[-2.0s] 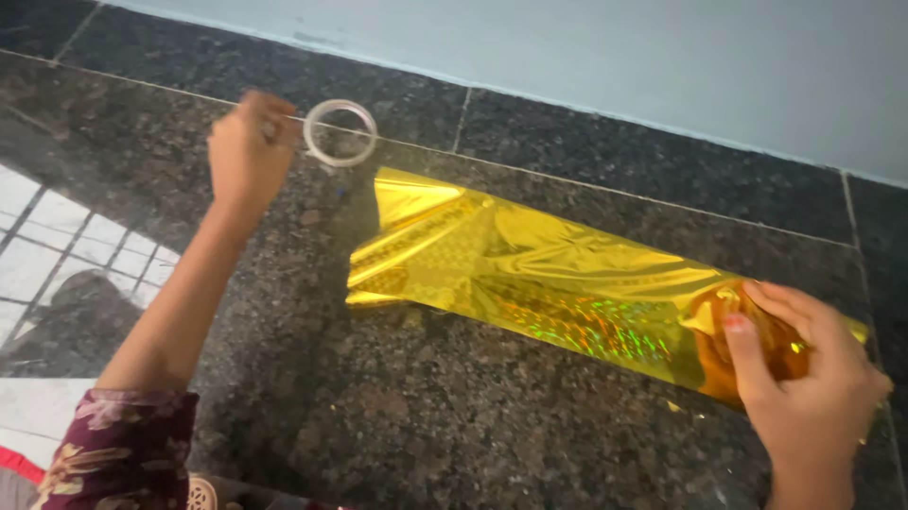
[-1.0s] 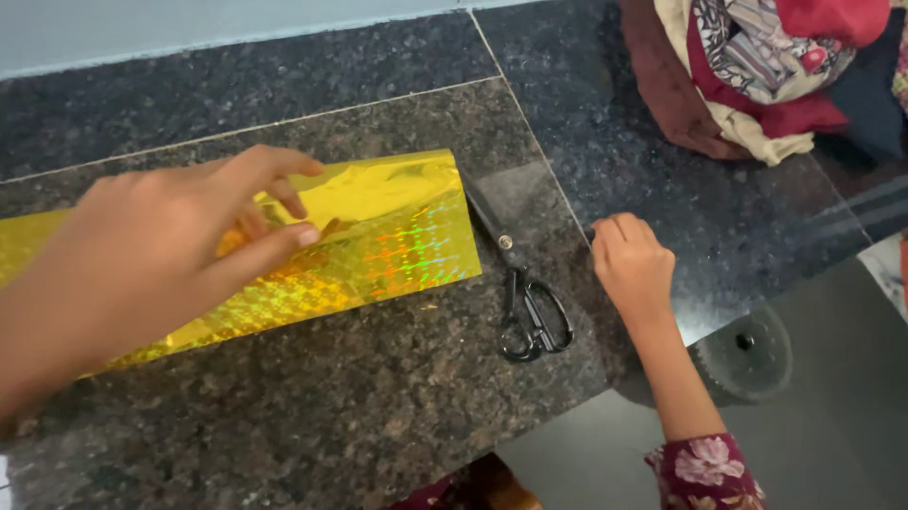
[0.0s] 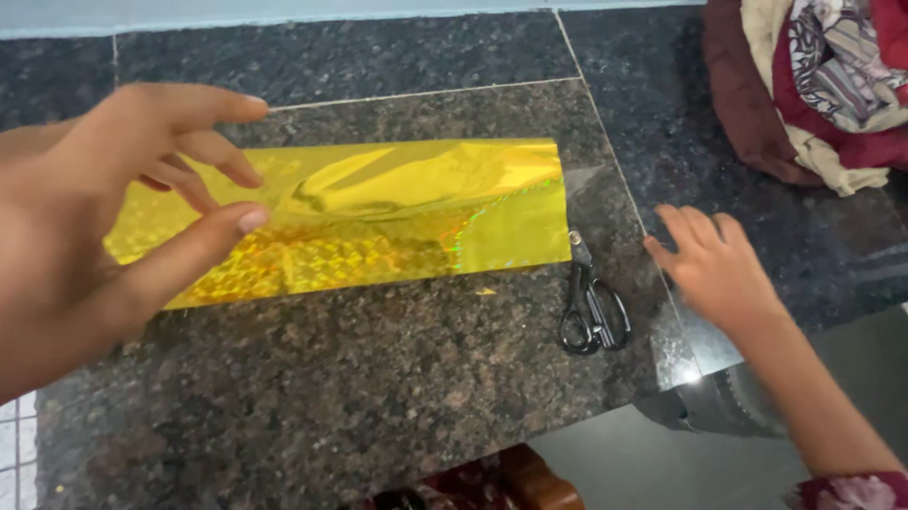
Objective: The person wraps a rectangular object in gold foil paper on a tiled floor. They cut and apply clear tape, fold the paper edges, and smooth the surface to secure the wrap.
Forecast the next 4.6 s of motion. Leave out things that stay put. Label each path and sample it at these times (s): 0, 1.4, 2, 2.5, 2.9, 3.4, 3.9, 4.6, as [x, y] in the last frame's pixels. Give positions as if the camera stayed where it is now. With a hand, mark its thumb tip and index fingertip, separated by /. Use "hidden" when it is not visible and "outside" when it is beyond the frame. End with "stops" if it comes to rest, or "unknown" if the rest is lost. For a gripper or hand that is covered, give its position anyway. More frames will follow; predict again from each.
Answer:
box wrapped in gold foil: [305, 220] [327, 256] [328, 255] [334, 252] [340, 257] [363, 249] [360, 253] [375, 255]
left hand: [240, 216]/[240, 101] [309, 363]/[313, 341] [383, 351]/[406, 320] [387, 334]/[414, 306] [379, 323]/[406, 296] [377, 331]/[394, 315] [190, 312]/[166, 318] [8, 315]/[2, 307]
right hand: [674, 262]/[650, 239] [409, 282]/[389, 269] [380, 300]/[370, 293] [391, 305]/[372, 303] [389, 309]/[374, 309] [393, 309]/[374, 301] [385, 297]/[377, 301] [394, 291]/[372, 294]

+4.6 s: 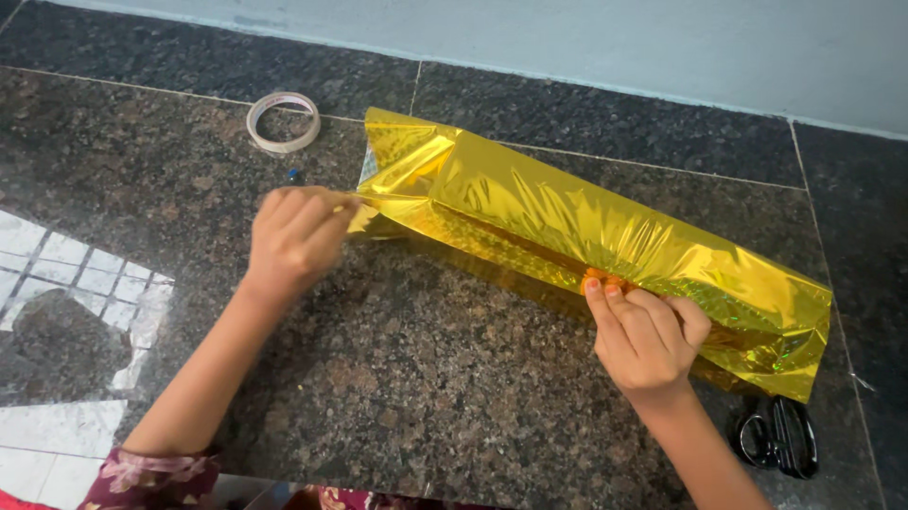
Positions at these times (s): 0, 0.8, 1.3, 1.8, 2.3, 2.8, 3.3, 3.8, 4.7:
box wrapped in gold foil: [589, 255] [571, 250] [567, 245] [560, 238] [557, 233] [555, 231] [560, 227] [552, 229] [564, 235]
left hand: [350, 213]/[355, 205] [562, 298]/[640, 182] [563, 278]/[616, 200] [556, 279]/[616, 185] [558, 275]/[620, 179] stops
right hand: [608, 287]/[592, 282] [588, 291]/[593, 293] [588, 295]/[583, 289] [743, 354]/[832, 323] [830, 371]/[880, 329] [709, 359]/[714, 334] [757, 389]/[756, 350] [746, 371]/[743, 355] [796, 360]/[831, 361]

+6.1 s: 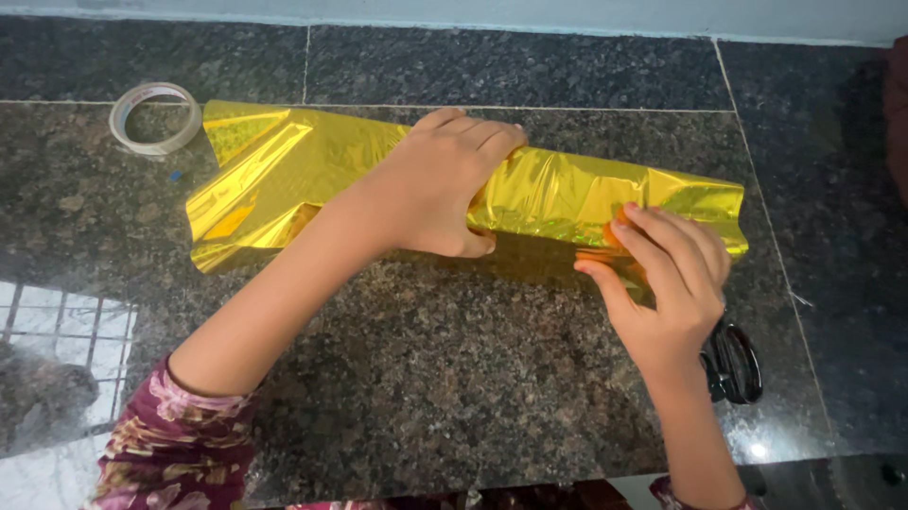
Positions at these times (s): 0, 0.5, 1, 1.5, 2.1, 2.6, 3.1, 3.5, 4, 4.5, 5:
box wrapped in gold foil: [475, 195] [479, 190] [483, 191] [482, 191] [483, 197] [466, 190] [450, 187] [447, 193] [449, 191] [452, 190] [442, 195]
small strip of clear tape: [800, 299] [800, 299] [800, 299] [800, 299] [800, 299] [800, 299] [800, 299] [800, 299] [800, 299] [800, 291] [819, 275]
left hand: [487, 244]/[519, 134] [487, 242]/[519, 129] [488, 241]/[523, 129] [469, 245]/[501, 122] [241, 197]/[218, 82] [570, 277]/[622, 172] [562, 257]/[628, 174] [560, 256]/[623, 166] [549, 258]/[606, 164] [553, 259]/[612, 166] [552, 259]/[616, 168]
right hand: [581, 259]/[618, 229] [581, 269]/[614, 232] [588, 256]/[619, 237] [589, 256]/[619, 239] [589, 260]/[615, 245] [588, 257]/[615, 239] [583, 257]/[614, 240] [829, 277]/[828, 267] [851, 325]/[850, 315] [801, 289]/[798, 302] [823, 287]/[819, 281]

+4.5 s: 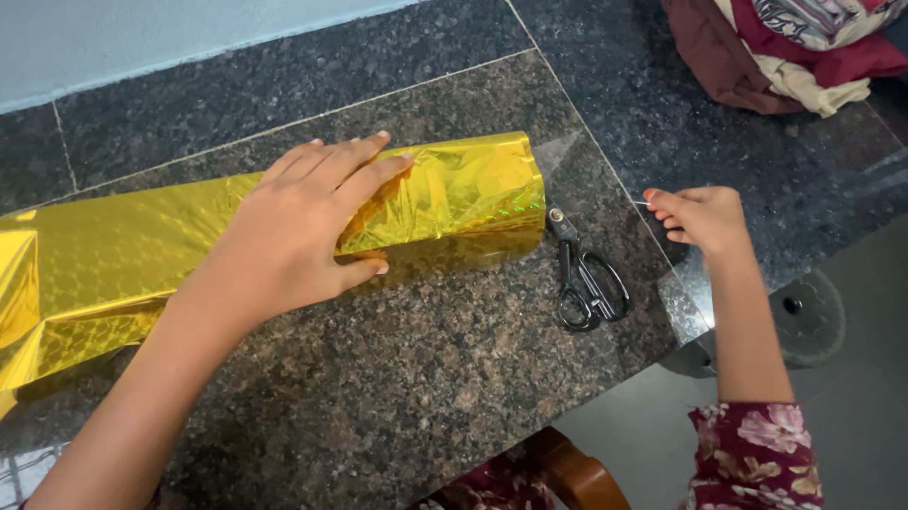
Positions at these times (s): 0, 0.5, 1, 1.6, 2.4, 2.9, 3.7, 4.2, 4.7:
box wrapped in gold foil: [234, 244] [224, 253] [241, 254] [214, 201] [222, 193] [217, 193] [219, 188] [210, 181] [206, 184]
small strip of clear tape: [640, 203] [637, 189] hidden hidden hidden hidden [377, 131] stops
left hand: [388, 268]/[400, 156] [387, 269]/[403, 157] [403, 265]/[417, 155] [362, 142]/[320, 30] [362, 140]/[324, 20] [351, 133]/[352, 69] [368, 146]/[338, 30] [373, 120]/[372, 107] [371, 132]/[365, 127]
right hand: [651, 195]/[654, 206] [661, 189]/[657, 186] [521, 329]/[512, 318] [431, 151]/[422, 144] [437, 138]/[434, 128] [431, 137]/[423, 136] [411, 150]/[412, 129] [411, 150]/[409, 133] [415, 147]/[414, 137]

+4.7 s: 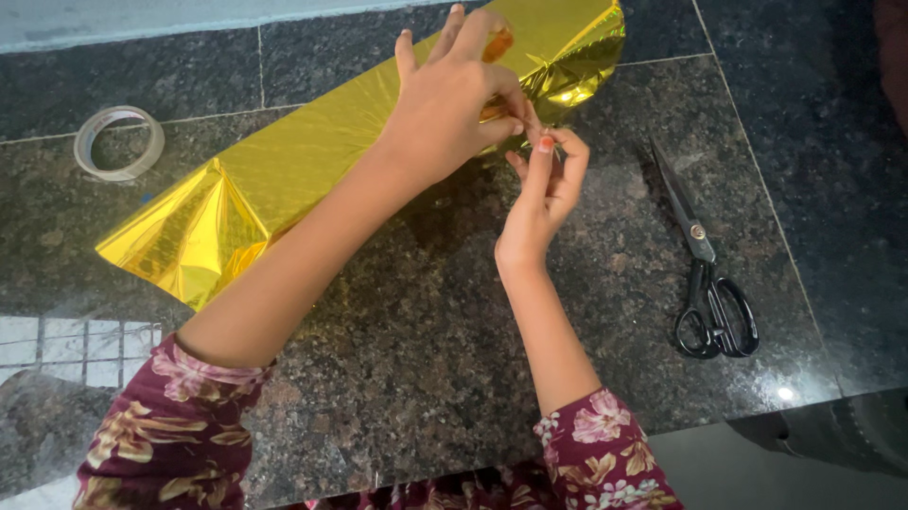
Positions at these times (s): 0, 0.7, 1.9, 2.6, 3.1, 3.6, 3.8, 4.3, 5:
box wrapped in gold foil: [362, 142] [366, 138] [366, 139] [377, 146] stops
left hand: [508, 124]/[505, 119] [509, 135]/[495, 129] [498, 109]/[464, 26] [506, 113]/[476, 36] [498, 111]/[473, 35] [502, 114]/[472, 33] [499, 108]/[474, 38] [508, 112]/[473, 32] [509, 111]/[472, 31]
right hand: [545, 145]/[545, 136] [546, 140]/[542, 135] [549, 139]/[542, 138] [563, 134]/[559, 129] [543, 129]/[533, 121] [550, 131]/[526, 118] [551, 145]/[536, 135] [537, 132]/[532, 122] [529, 124]/[524, 111]

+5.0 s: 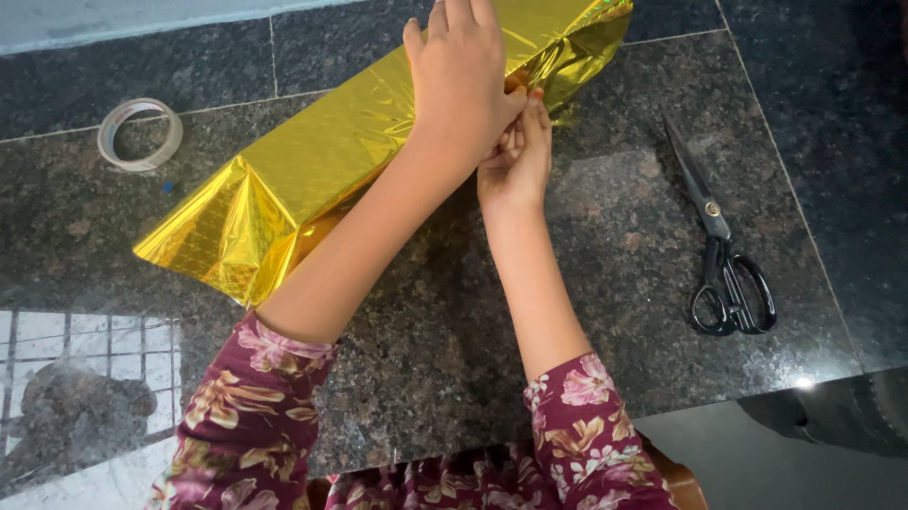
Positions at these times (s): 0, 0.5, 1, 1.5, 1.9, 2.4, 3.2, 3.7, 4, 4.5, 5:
box wrapped in gold foil: [383, 135] [384, 134] [382, 134] [382, 133] [382, 135] [382, 136] [375, 134] [343, 154] [347, 175] [346, 181] [354, 173]
left hand: [516, 89]/[476, 5] [520, 84]/[478, 10] [518, 85]/[475, 8] [511, 92]/[477, 3] [507, 92]/outside [514, 92]/outside [492, 98]/[463, 15] [396, 196]/[356, 128] [293, 359]/[305, 368] [176, 344]/[189, 323] [206, 343]/[231, 328]
right hand: [537, 102]/[532, 89] [538, 98]/[530, 88] [538, 93]/[520, 93] [535, 105]/[532, 109] [542, 87]/[531, 123] [530, 97]/[527, 115] [538, 99]/[550, 54] [438, 165]/[414, 118] [411, 168]/[393, 140] [401, 189]/[398, 151] [410, 191]/[400, 151]

